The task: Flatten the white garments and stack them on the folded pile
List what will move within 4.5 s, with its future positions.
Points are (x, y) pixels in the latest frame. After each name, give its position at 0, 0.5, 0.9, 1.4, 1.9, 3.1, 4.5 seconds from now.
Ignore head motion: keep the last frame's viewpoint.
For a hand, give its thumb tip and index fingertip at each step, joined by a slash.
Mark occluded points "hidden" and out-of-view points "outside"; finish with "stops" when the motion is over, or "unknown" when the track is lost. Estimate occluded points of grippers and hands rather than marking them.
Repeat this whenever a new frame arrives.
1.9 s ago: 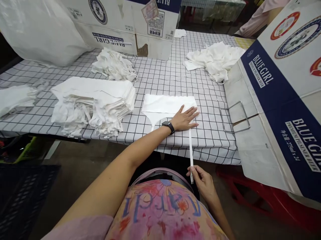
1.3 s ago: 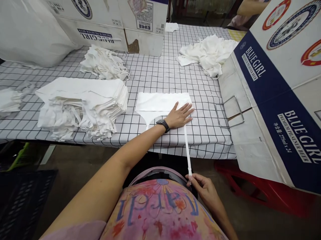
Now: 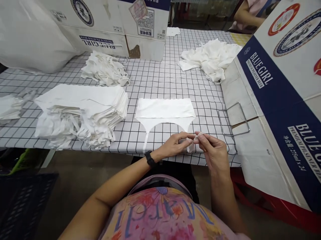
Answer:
left hand: (193, 141)/(198, 140) (193, 146)/(192, 149) (175, 118)/(175, 119) (175, 114)/(175, 117) (176, 115)/(174, 119) (174, 113)/(174, 120) (176, 114)/(174, 120)
right hand: (198, 135)/(195, 134) (194, 128)/(191, 129) (185, 124)/(183, 127) (179, 116)/(179, 123) (176, 115)/(178, 121) (179, 117)/(183, 119) (177, 114)/(178, 118)

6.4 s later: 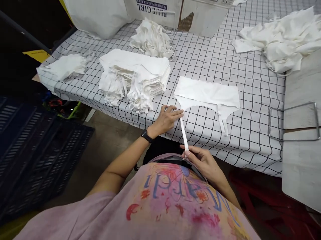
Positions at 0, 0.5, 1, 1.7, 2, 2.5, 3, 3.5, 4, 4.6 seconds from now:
white strappy camisole top: (207, 96) (208, 94) (208, 90) (208, 90) (208, 91) (208, 90) (206, 89) (204, 89) (204, 89) (206, 92)
left hand: (172, 117)/(184, 115) (184, 135)/(191, 132) (193, 124)/(191, 126) (188, 101)/(192, 99) (191, 99)/(192, 97) (192, 94)/(192, 96) (192, 94)/(191, 98) (191, 93)/(189, 99) (189, 93)/(188, 101) (186, 94)/(190, 97)
right hand: (184, 150)/(181, 152) (193, 131)/(192, 130) (195, 124)/(191, 123) (202, 106)/(202, 110) (198, 103)/(197, 106) (196, 96)/(195, 101) (192, 93)/(193, 99) (193, 96)/(193, 100) (195, 94)/(196, 99) (205, 108)/(203, 108)

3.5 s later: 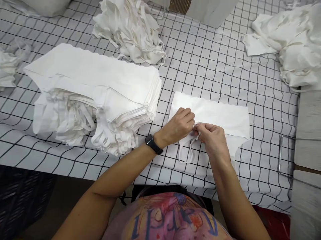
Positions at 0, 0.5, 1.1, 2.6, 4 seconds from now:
white strappy camisole top: (211, 119) (210, 119) (212, 121) (210, 120) (218, 124)
left hand: (192, 121)/(188, 128) (190, 121)/(188, 129) (186, 123)/(190, 124) (188, 111)/(183, 95) (182, 98)/(186, 90)
right hand: (195, 127)/(196, 134) (198, 125)/(199, 132) (214, 153)/(208, 145) (240, 114)/(246, 104) (264, 114)/(267, 112)

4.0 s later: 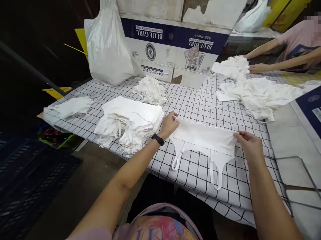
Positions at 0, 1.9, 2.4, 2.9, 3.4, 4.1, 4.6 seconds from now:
white strappy camisole top: (202, 140) (110, 197) (126, 115) (136, 111) (138, 111) (128, 111) (128, 111)
left hand: (176, 122)/(177, 117) (20, 139)/(24, 129) (95, 98)/(99, 92) (116, 99)/(120, 92) (116, 97)/(120, 92) (124, 108)/(130, 106) (124, 109)/(128, 104)
right hand: (233, 133)/(235, 132) (214, 162)/(217, 155) (145, 113)/(150, 114) (157, 109)/(157, 110) (160, 108)/(160, 110) (133, 120)/(130, 113) (133, 121)/(134, 111)

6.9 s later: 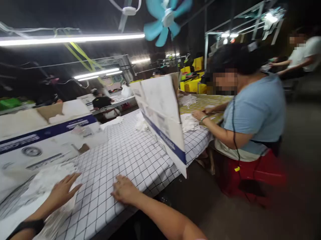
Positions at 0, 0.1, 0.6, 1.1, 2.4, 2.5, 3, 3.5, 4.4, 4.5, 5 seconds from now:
white strappy camisole top: hidden hidden hidden hidden (96, 158) (99, 160) (93, 162) (91, 161) (95, 164) (92, 168) (96, 177)
crumpled white garment: hidden hidden hidden hidden (84, 163) (87, 168) (76, 169) hidden hidden hidden hidden
right hand: (111, 195)/(114, 184) (113, 195)/(115, 186) (113, 193)/(114, 188) (80, 176)/(77, 173) (96, 146)/(102, 145) (101, 152)/(105, 148) (104, 154)/(102, 153) unknown

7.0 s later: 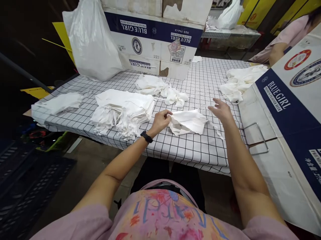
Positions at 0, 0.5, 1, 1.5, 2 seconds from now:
white strappy camisole top: (188, 122) (187, 123) (188, 117) (189, 118) (200, 101)
left hand: (169, 117)/(173, 116) (182, 109)/(185, 105) (189, 97)/(191, 89) (198, 92)/(195, 94) (174, 100)/(179, 98)

